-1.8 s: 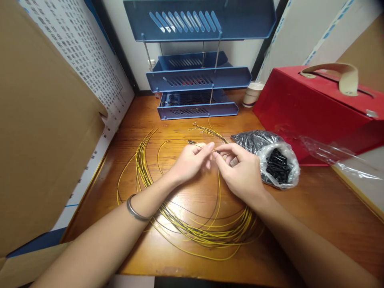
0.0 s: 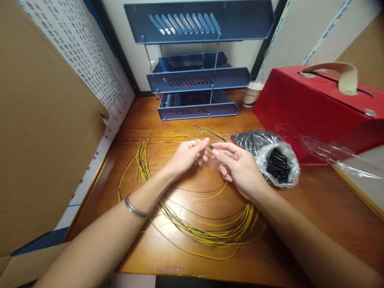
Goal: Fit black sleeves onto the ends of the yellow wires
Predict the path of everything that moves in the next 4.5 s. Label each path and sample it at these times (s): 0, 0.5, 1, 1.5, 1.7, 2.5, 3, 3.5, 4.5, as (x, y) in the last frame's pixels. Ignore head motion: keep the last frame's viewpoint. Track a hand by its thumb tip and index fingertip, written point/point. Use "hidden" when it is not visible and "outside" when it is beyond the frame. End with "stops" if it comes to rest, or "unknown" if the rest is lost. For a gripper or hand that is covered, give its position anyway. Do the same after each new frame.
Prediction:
yellow wire: (223, 186) (207, 148) (206, 146) (200, 144) (197, 142) (203, 146) (204, 147) (208, 150) (210, 151)
left hand: (210, 138)/(206, 155) (205, 130)/(202, 151) (203, 130)/(202, 150) (218, 143)/(211, 166) (212, 138)/(207, 162) (195, 124)/(195, 146) (201, 128)/(197, 146) (214, 139)/(206, 154) (213, 142)/(209, 150)

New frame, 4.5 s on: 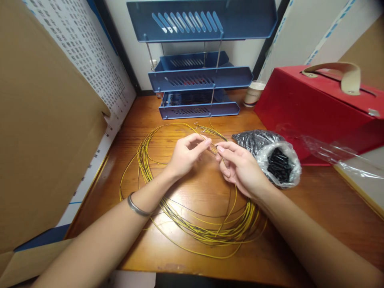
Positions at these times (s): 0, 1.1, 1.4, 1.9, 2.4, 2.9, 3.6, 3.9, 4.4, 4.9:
yellow wire: (211, 150) (207, 139) (208, 141) (211, 146) (211, 143) (211, 144) (209, 146) (207, 146) (193, 139) (189, 137)
left hand: (215, 141)/(210, 148) (217, 147)/(215, 148) (217, 147)/(214, 148) (215, 143)/(210, 146) (212, 139)/(208, 141) (215, 143)/(210, 147) (209, 134)/(205, 152) (207, 131)/(203, 149) (215, 139)/(208, 161) (213, 137)/(206, 158)

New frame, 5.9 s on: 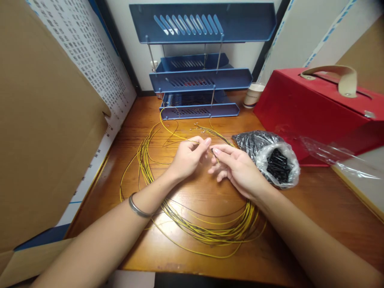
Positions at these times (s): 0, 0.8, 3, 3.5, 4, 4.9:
yellow wire: (174, 134) (164, 139) (169, 149) (178, 150) (192, 158) (203, 168)
left hand: (215, 139)/(206, 156) (214, 138)/(206, 155) (224, 165)/(210, 176) (224, 175)/(206, 180) (233, 199)/(213, 201) (236, 209)/(219, 211)

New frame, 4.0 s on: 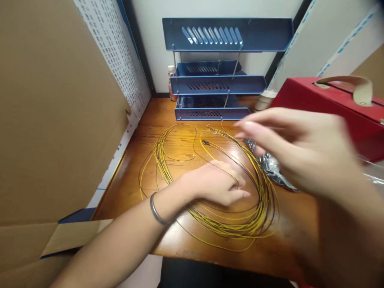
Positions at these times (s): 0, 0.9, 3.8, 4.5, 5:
yellow wire: (209, 155) (219, 165) hidden (237, 201) (242, 207)
left hand: (249, 195)/(229, 196) (253, 204)/(235, 206) unknown

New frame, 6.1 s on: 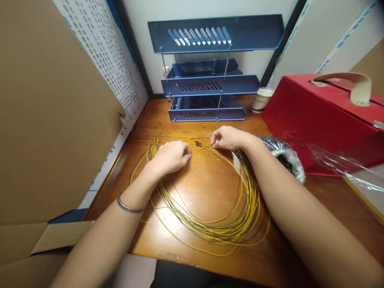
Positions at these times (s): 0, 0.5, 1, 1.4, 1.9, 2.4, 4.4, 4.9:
yellow wires with metal terminals: (228, 162) (228, 162) (228, 162) (230, 162) (229, 157) (243, 158) (242, 168) (246, 174)
black sleeves on wires: (198, 144) (198, 144) (198, 144) (199, 144) (201, 137) (224, 138) (222, 150) (222, 150)
left hand: (189, 156)/(187, 157) (182, 139)/(178, 139) (191, 148)/(189, 142) (195, 145)/(196, 144) (198, 140)/(199, 138) (223, 137)/(220, 138) (221, 149)/(216, 150) (222, 149)/(216, 150)
right hand: (216, 146)/(212, 146) (218, 139)/(217, 141) (217, 135)/(220, 136) (209, 146)/(208, 147) (206, 140)/(205, 141) (236, 148)/(234, 147) (250, 174)/(243, 168) unknown

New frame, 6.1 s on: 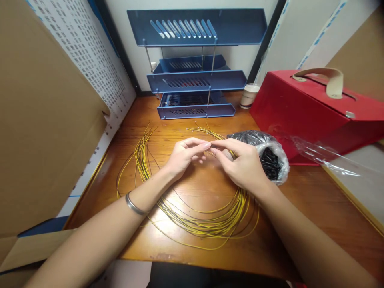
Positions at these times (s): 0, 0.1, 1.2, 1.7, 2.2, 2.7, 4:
yellow wires with metal terminals: (220, 158) (219, 159) (212, 155) (207, 151) (208, 152) (208, 152) (207, 147)
left hand: (212, 145)/(209, 147) (210, 141)/(209, 147) (213, 149)/(209, 157) stops

